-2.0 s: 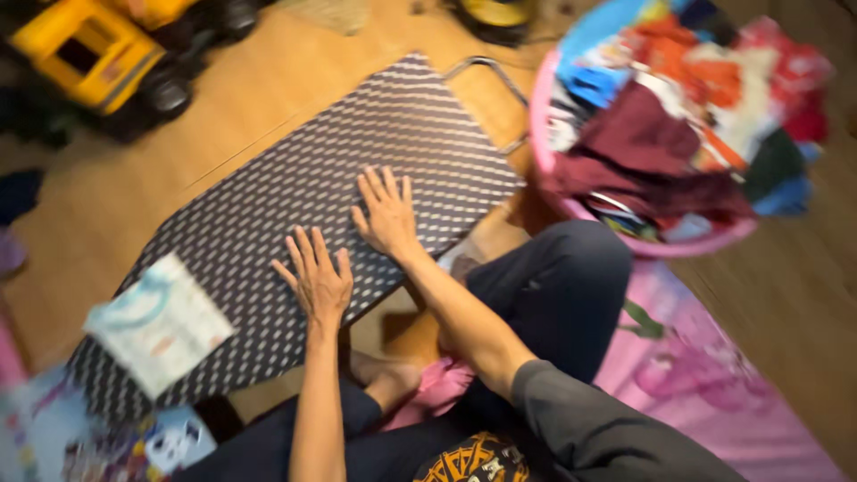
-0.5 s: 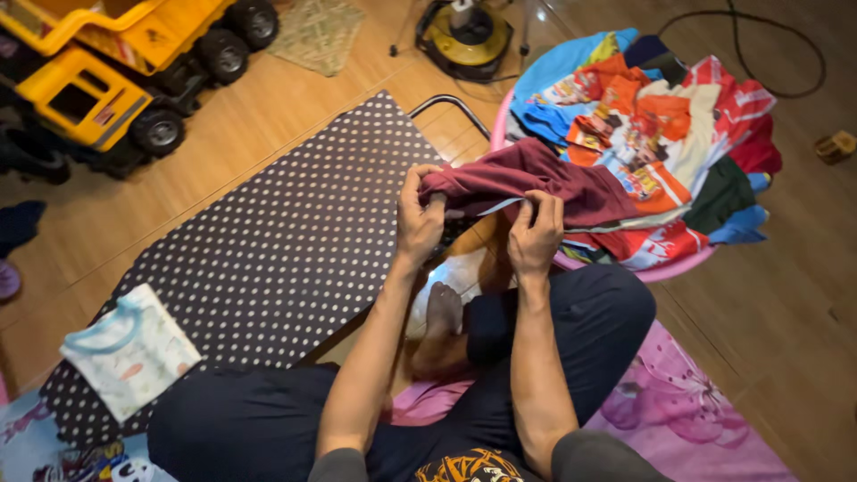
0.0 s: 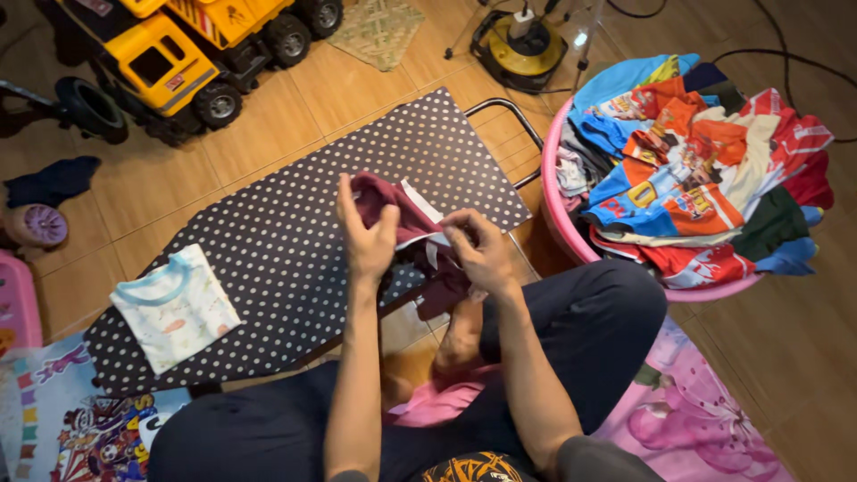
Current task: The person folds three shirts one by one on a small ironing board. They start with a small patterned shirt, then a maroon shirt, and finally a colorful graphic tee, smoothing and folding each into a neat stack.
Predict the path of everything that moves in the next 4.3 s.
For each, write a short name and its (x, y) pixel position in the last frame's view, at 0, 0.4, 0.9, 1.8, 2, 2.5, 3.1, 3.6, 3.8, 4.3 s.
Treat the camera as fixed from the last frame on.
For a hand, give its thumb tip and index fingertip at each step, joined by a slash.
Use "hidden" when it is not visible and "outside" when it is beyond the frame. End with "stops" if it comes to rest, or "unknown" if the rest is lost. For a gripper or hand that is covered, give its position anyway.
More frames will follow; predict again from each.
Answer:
maroon shirt with white trim: (415, 238) (408, 246) (376, 238) (412, 139) (365, 193) (360, 233) stops
left hand: (391, 206)/(351, 176) (383, 253)/(389, 238) (317, 256)/(303, 228) (296, 80)/(308, 75) (253, 155)/(269, 148) (309, 223)/(294, 209) (320, 229)/(291, 206) (321, 230)/(290, 205) (321, 227)/(291, 202) (339, 222)/(315, 195)
right hand: (447, 229)/(445, 225) (416, 216)/(417, 206) (423, 233)/(413, 201) (500, 189)/(505, 175) (367, 301)/(349, 271) (389, 224)/(386, 204) (373, 199)/(381, 164) (381, 172)/(384, 138) (383, 167)/(389, 131) (356, 194)/(358, 157)

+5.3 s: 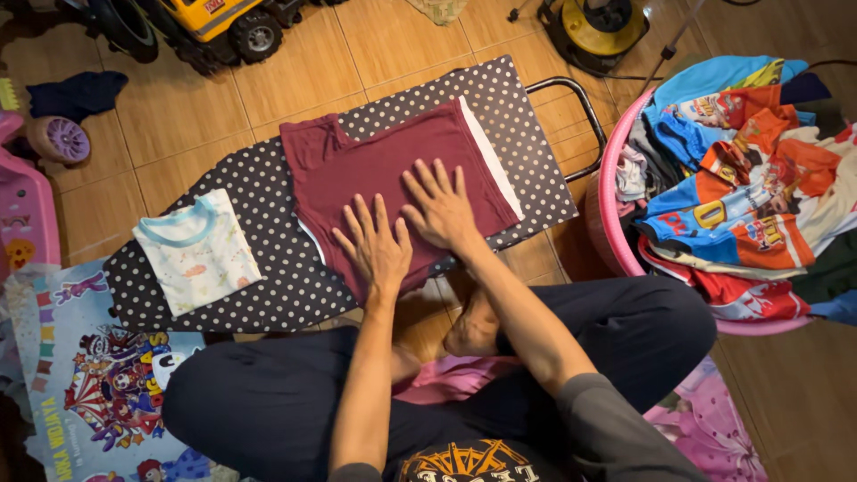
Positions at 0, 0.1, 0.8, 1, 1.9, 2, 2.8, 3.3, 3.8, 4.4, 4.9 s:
maroon shirt with white trim: (399, 187) (399, 187) (399, 187) (399, 187) (399, 187) (399, 187) (399, 187) (399, 187) (399, 187) (396, 207) (392, 202)
right hand: (406, 209)/(409, 172) (420, 201)/(424, 165) (525, 165)/(535, 137) (505, 183)/(507, 156) (520, 171)/(522, 149) (515, 177)/(508, 159) (503, 161)/(506, 159) (533, 148)/(535, 150) (584, 151)/(585, 157) (511, 197)/(519, 187) (506, 220)/(519, 193)

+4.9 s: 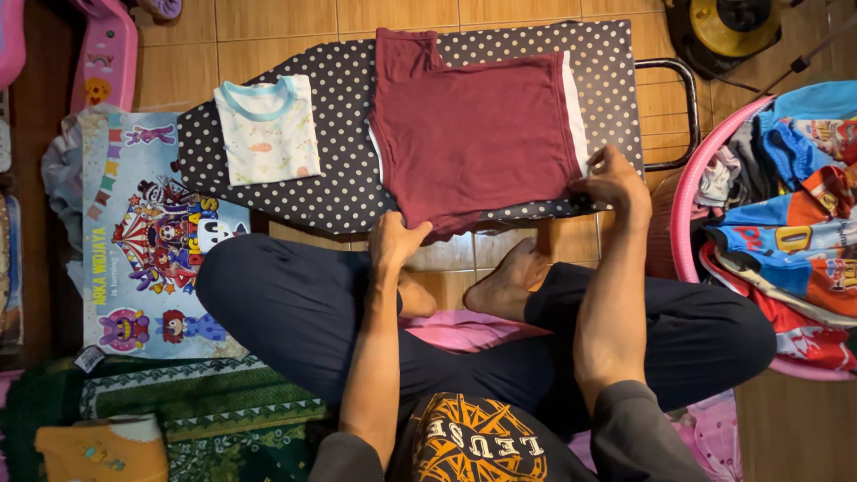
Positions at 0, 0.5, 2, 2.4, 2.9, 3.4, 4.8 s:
maroon shirt with white trim: (471, 134) (479, 133) (478, 120) (477, 117) (478, 117) stops
left hand: (429, 225)/(405, 226) (411, 202)/(405, 192) (388, 170)/(374, 163) (394, 161)/(384, 156) (389, 156)/(381, 151) (389, 158)/(381, 153) (434, 156)/(406, 128)
right hand: (573, 189)/(595, 165) (587, 156)/(583, 162) (556, 170)/(576, 172) (559, 171)/(575, 168) (563, 172)/(575, 178) (572, 178)/(574, 180) (539, 153)/(575, 126)

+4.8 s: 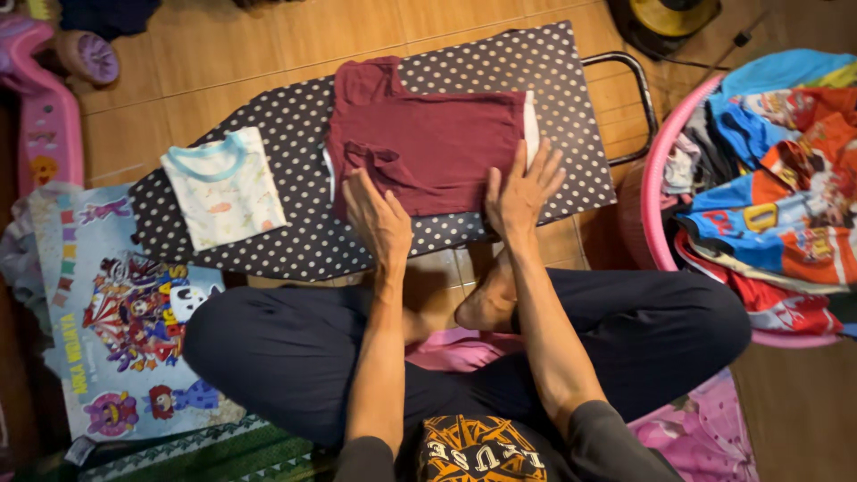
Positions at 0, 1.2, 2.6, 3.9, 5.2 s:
left hand: (390, 190)/(357, 168) (377, 181)/(355, 159) (346, 210)/(332, 204) (346, 202)/(331, 195) (349, 185)/(331, 152)
right hand: (493, 169)/(522, 139) (406, 160)/(412, 156) (408, 173)/(410, 162) (515, 194)/(529, 188) (393, 191)/(395, 182)

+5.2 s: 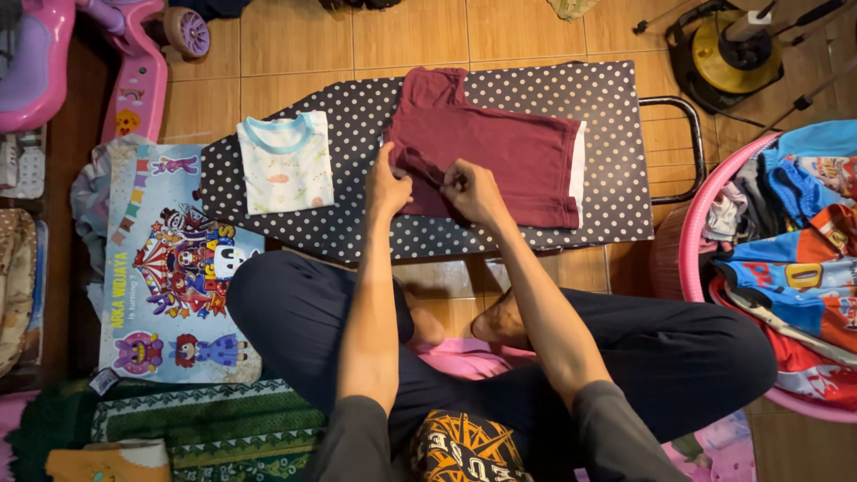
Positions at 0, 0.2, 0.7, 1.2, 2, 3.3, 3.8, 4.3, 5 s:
maroon shirt with white trim: (482, 158) (482, 158) (480, 153) (481, 157) (485, 156) (481, 184) (483, 178) (488, 181) (489, 173)
left hand: (405, 178)/(394, 143) (397, 182)/(408, 160) (402, 180)/(398, 169) (416, 175)/(415, 163) (428, 186)/(403, 162) (429, 96)/(411, 86) (418, 90)/(424, 67) (415, 149)/(425, 148) (430, 161)/(427, 162)
right hand: (447, 189)/(450, 181) (448, 194)/(446, 176) (449, 205)/(446, 198) (453, 191)/(450, 182) (446, 202)/(459, 166) (569, 147)/(574, 143) (574, 142)/(581, 134) (580, 145)/(581, 138) (581, 146)/(578, 135)

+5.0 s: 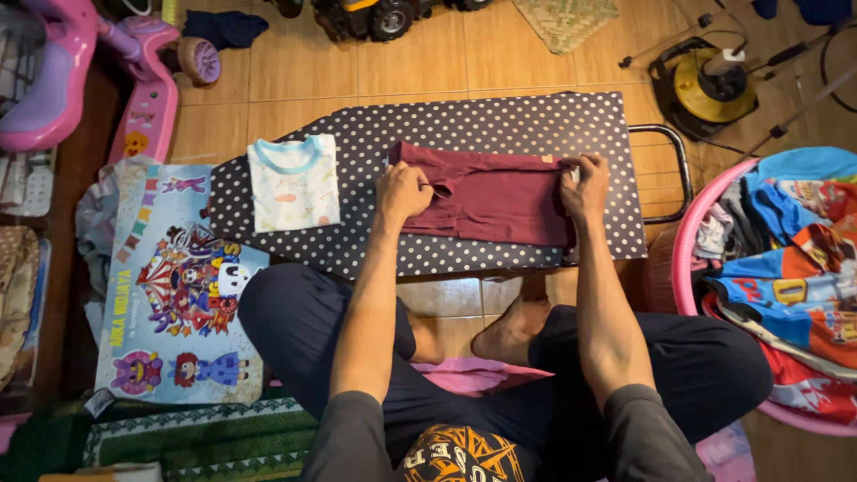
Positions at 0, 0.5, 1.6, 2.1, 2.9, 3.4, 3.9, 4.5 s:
left hand: (426, 186)/(423, 187) (436, 168)/(428, 169) (448, 183)/(435, 180) (437, 165)/(428, 140) (387, 160)/(393, 149) (397, 167)/(400, 155) (404, 207)/(403, 196) (405, 191)/(400, 194)
right hand: (569, 171)/(566, 161) (568, 176)/(564, 164) (562, 175)/(562, 163) (493, 168)/(511, 139) (505, 183)/(527, 146) (439, 217)/(432, 199) (443, 206)/(443, 201) (445, 210)/(447, 203)

